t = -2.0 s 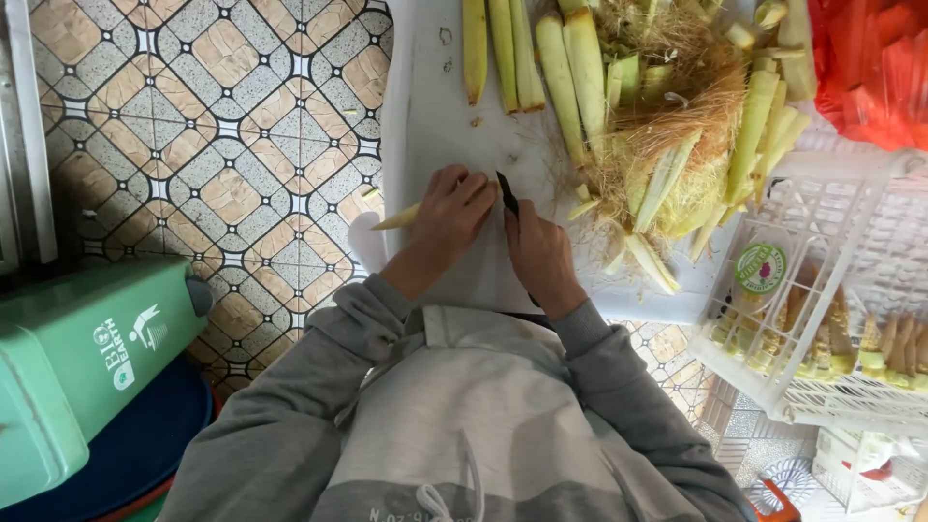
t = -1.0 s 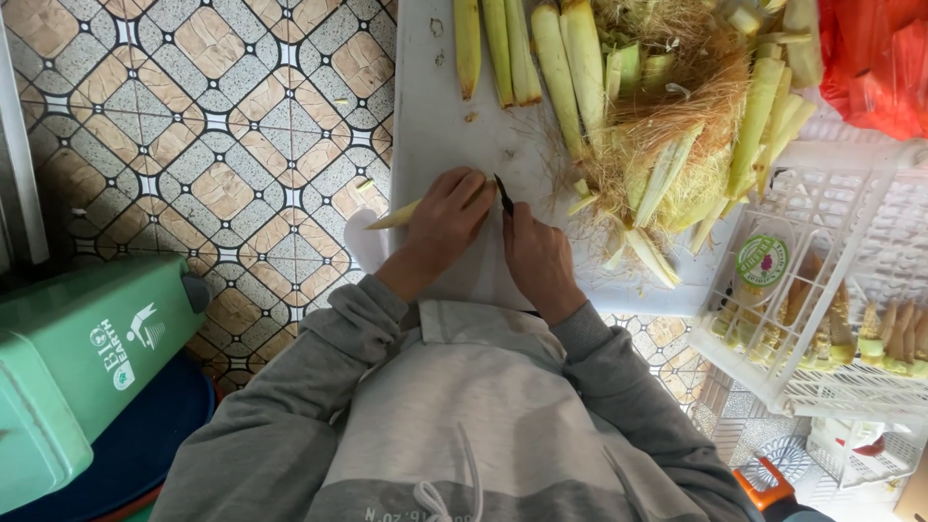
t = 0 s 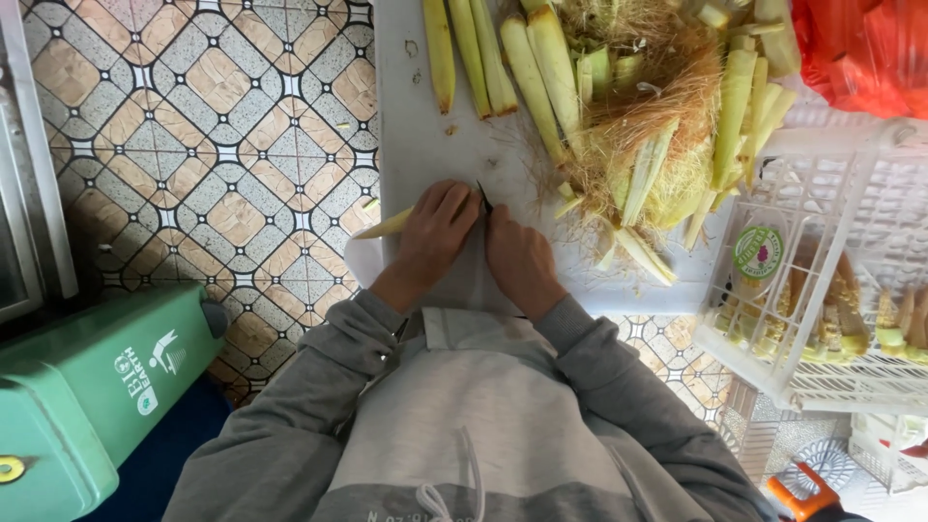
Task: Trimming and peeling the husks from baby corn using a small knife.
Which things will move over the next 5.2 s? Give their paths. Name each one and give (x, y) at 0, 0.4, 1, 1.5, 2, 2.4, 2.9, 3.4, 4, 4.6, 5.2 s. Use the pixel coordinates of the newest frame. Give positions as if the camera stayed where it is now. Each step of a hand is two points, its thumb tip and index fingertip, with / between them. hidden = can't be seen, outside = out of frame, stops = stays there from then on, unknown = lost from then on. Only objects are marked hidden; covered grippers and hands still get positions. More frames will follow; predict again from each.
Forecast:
small black utility knife: (489, 207) (488, 205) (572, 220) (576, 209) (679, 178) (600, 221) (644, 236) (660, 231) (664, 223) (699, 217) (680, 203)
pale yellow peeled baby corn: (413, 218) (414, 219) (450, 203) (483, 218) (469, 218) (517, 228) (554, 238) (589, 228) (585, 214) (600, 248) (597, 206)
left hand: (474, 200)/(477, 194) (478, 203)/(478, 193) (472, 201)/(458, 189) (499, 225)/(487, 194) (488, 212)/(477, 187) (520, 175)/(520, 166) (570, 170)/(568, 168) (619, 172)/(617, 162) (602, 159)/(596, 158) (594, 128)/(585, 150) (619, 187)/(621, 146)
right hand: (500, 229)/(499, 232) (499, 225)/(498, 228) (541, 208)/(555, 225) (522, 209)/(559, 215) (630, 150)/(664, 158) (524, 219)/(583, 236) (561, 226)/(623, 243) (594, 206)/(645, 241) (596, 198)/(647, 231) (611, 217)/(678, 228) (621, 177)/(675, 209)

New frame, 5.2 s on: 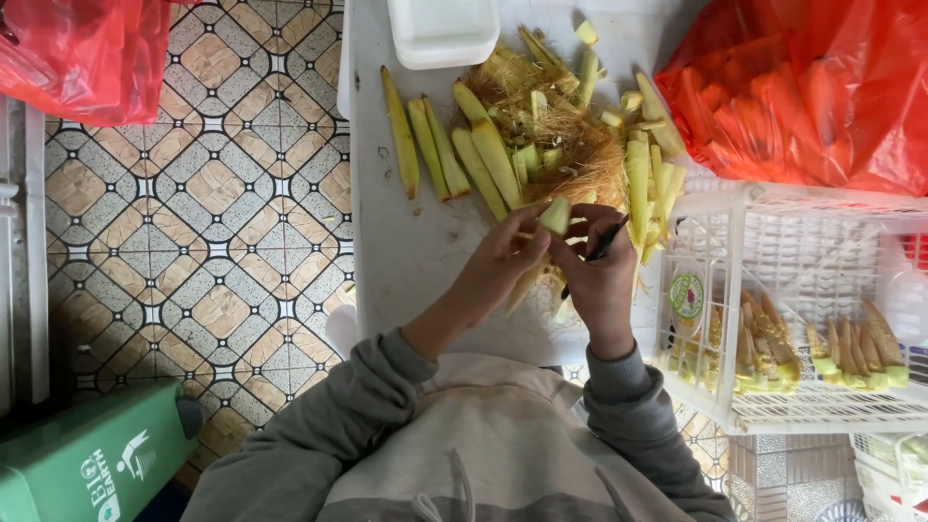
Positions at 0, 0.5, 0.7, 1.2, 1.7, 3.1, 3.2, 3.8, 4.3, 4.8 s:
small black utility knife: (599, 246) (618, 260) (645, 247) (680, 216) (640, 231) (596, 257) (588, 256) (637, 230) (552, 279) (569, 237)
pale yellow peeled baby corn: (536, 254) (524, 266) (522, 267) (527, 285) (522, 251) (532, 244) (533, 241) (512, 248) (499, 212) (517, 226)
left hand: (547, 236)/(550, 208) (529, 241)/(544, 213) (521, 239)/(540, 215) (530, 257)/(554, 236) (523, 221)/(539, 191) (533, 238)/(545, 201) (533, 238)/(544, 197) (506, 225)/(518, 183) (483, 181)/(498, 160) (502, 195)/(516, 167)
right hand: (552, 231)/(595, 251) (561, 243)/(601, 266) (599, 223)/(626, 251) (642, 196)/(667, 216) (578, 219)/(619, 234) (562, 236)/(578, 249) (563, 233)/(574, 247) (584, 221)/(613, 227) (509, 278)/(514, 264) (534, 217)/(551, 225)

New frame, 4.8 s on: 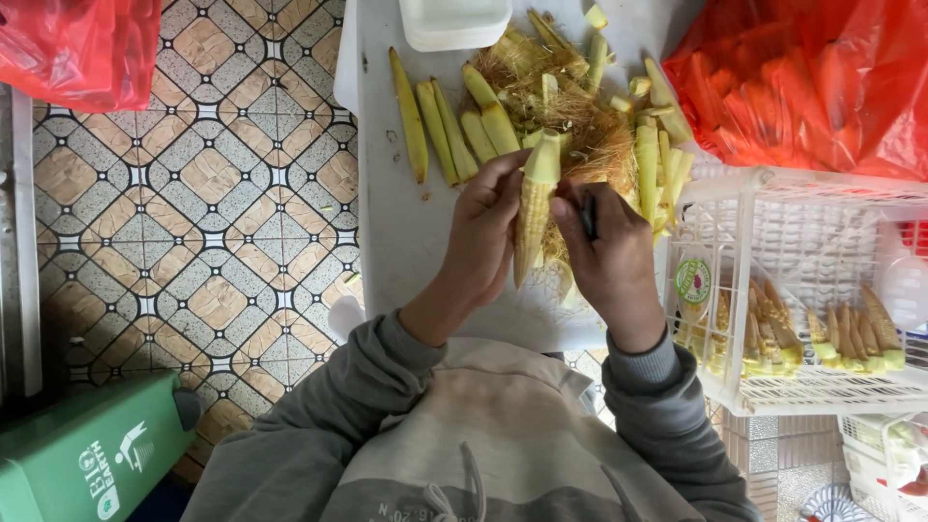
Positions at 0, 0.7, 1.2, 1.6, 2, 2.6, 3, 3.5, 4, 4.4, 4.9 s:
small black utility knife: (589, 218) (620, 212) (677, 203) (636, 251) (616, 252) (645, 258) (605, 266) (667, 220) (639, 262) (645, 262) (627, 247)
pale yellow peeled baby corn: (534, 207) (540, 233) (543, 241) (557, 229) (560, 230) (553, 228) (555, 231) (533, 232) (566, 241) (564, 249) (556, 243)
left hand: (519, 175)/(533, 148) (526, 193)/(549, 178) (538, 211)/(559, 193) (563, 229)/(572, 198) (564, 234)/(572, 200) (562, 226)/(572, 195) (556, 228)/(563, 197) (525, 189)/(561, 178) (571, 209)/(591, 183) (563, 212)/(590, 193) (544, 209)/(568, 203)
right hand: (554, 197)/(569, 206) (570, 195)/(573, 210) (633, 191)/(615, 219) (575, 226)/(584, 236) (590, 223)/(601, 252) (599, 233)/(598, 244) (580, 235)/(578, 253) (618, 209)/(620, 232) (581, 248)/(589, 250) (588, 243)/(590, 251) (561, 243)/(586, 237)

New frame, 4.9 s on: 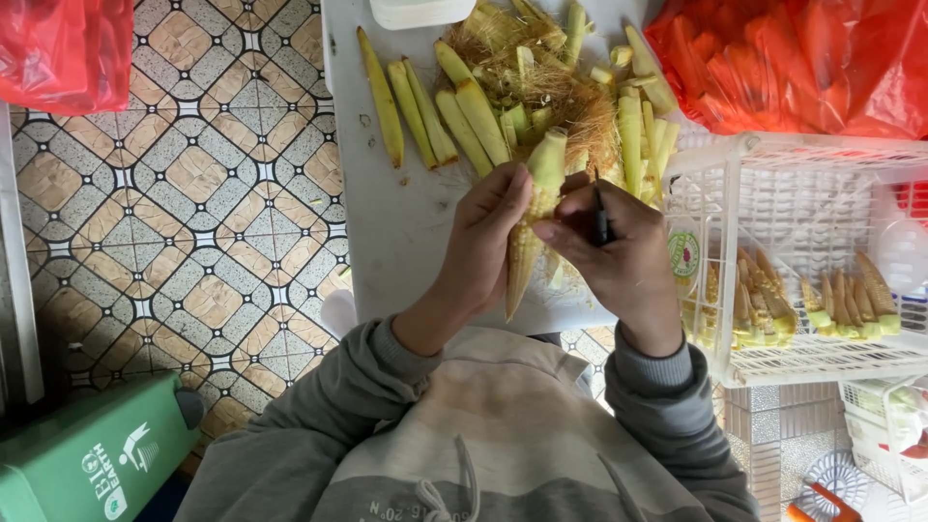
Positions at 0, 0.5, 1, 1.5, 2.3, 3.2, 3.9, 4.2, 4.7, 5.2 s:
small black utility knife: (600, 220) (625, 236) (612, 241) (635, 261) (785, 417) (806, 420) (808, 426) (811, 424) (759, 391) (628, 281)
pale yellow peeled baby corn: (532, 222) (531, 218) (538, 224) (552, 175) (801, 245) (661, 304) (647, 318) (647, 310) hidden hidden
left hand: (518, 186)/(543, 180) (524, 173)/(554, 165) (534, 179)/(565, 159) (541, 118)/(582, 109) (788, 261)/(807, 252) (652, 313)/(672, 321) (634, 318)/(666, 329) (639, 321)/(648, 330) (672, 310)/(676, 298) (471, 124)/(447, 98)
right hand: (532, 220)/(558, 213) (551, 225)/(563, 209) (552, 217)/(556, 214) (600, 260)/(603, 238) (754, 416)/(737, 399) (778, 411)/(768, 398) (787, 404)/(771, 396) (792, 401)/(777, 396) (734, 374)/(720, 364) (618, 256)/(603, 258)

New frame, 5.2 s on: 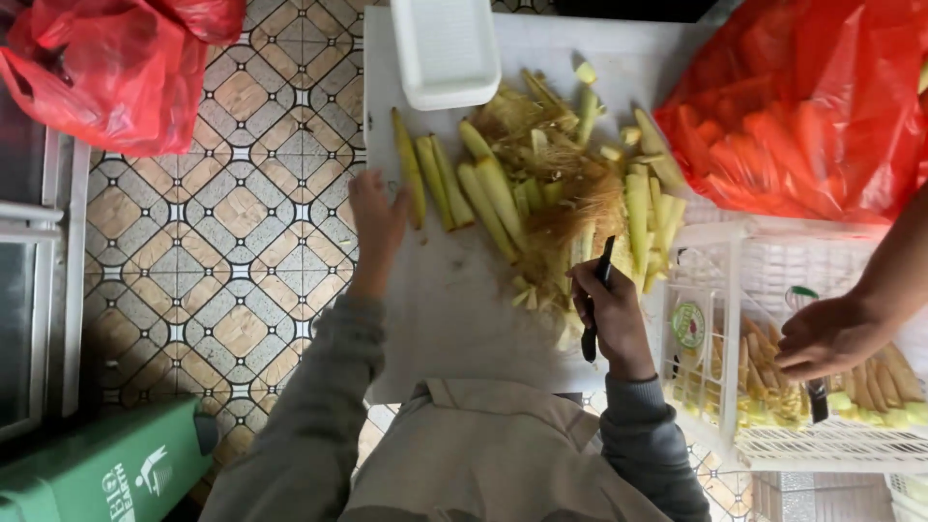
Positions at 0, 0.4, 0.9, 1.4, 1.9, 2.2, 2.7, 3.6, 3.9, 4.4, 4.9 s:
small black utility knife: (597, 290) (566, 295) (563, 298) (573, 287) (439, 307) (550, 219) (622, 172) (663, 269) (684, 222) (651, 205) (635, 229)
baby corn in green husk: (487, 212) (487, 212) (487, 212) (353, 201) (342, 299) (402, 208) (491, 63) (517, 145) (542, 194) (547, 218) (550, 233)
left hand: (408, 190)/(379, 173) (383, 163)/(370, 160) (386, 206)/(348, 171) (378, 215)/(326, 178) (300, 259)/(318, 242) (378, 183)/(340, 160) (494, 40)/outside (508, 118)/(513, 94) (531, 174)/(531, 145) (547, 276)/(511, 195) (547, 312)/(511, 224)
right hand: (580, 270)/(567, 276) (545, 277)/(535, 285) (543, 281)/(535, 289) (558, 262)/(543, 275) (413, 282)/(406, 282) (534, 189)/(534, 202) (591, 157)/(578, 170) (678, 278)/(642, 271) (689, 242)/(686, 127) (684, 198)/(683, 188) (658, 239)/(670, 212)

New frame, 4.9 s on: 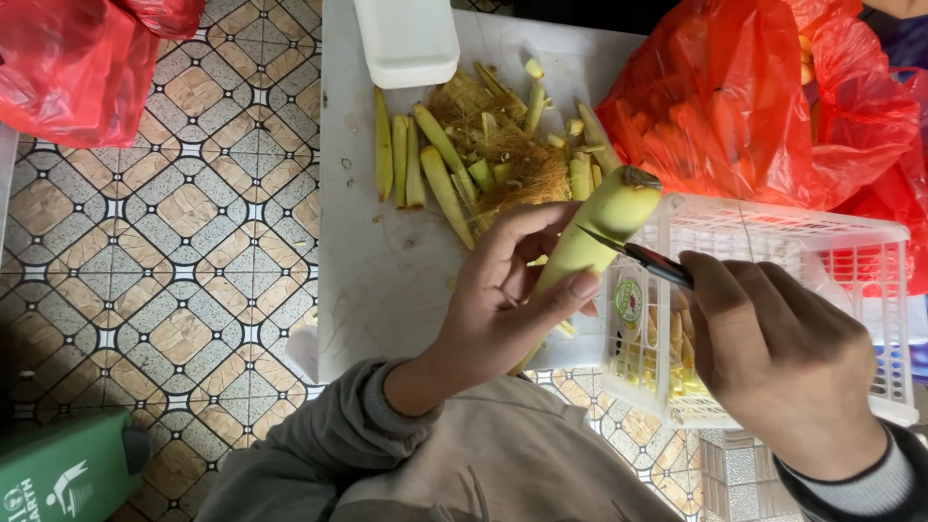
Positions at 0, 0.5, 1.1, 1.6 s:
baby corn in green husk: (583, 254) (589, 248) (594, 233) (593, 233)
left hand: (585, 290)/(578, 212) (590, 287)/(574, 226) (584, 269)/(569, 206) (575, 272)/(566, 207)
right hand: (679, 282)/(699, 261) (710, 268)/(705, 259) (717, 256)/(705, 243) (712, 255)/(700, 248)

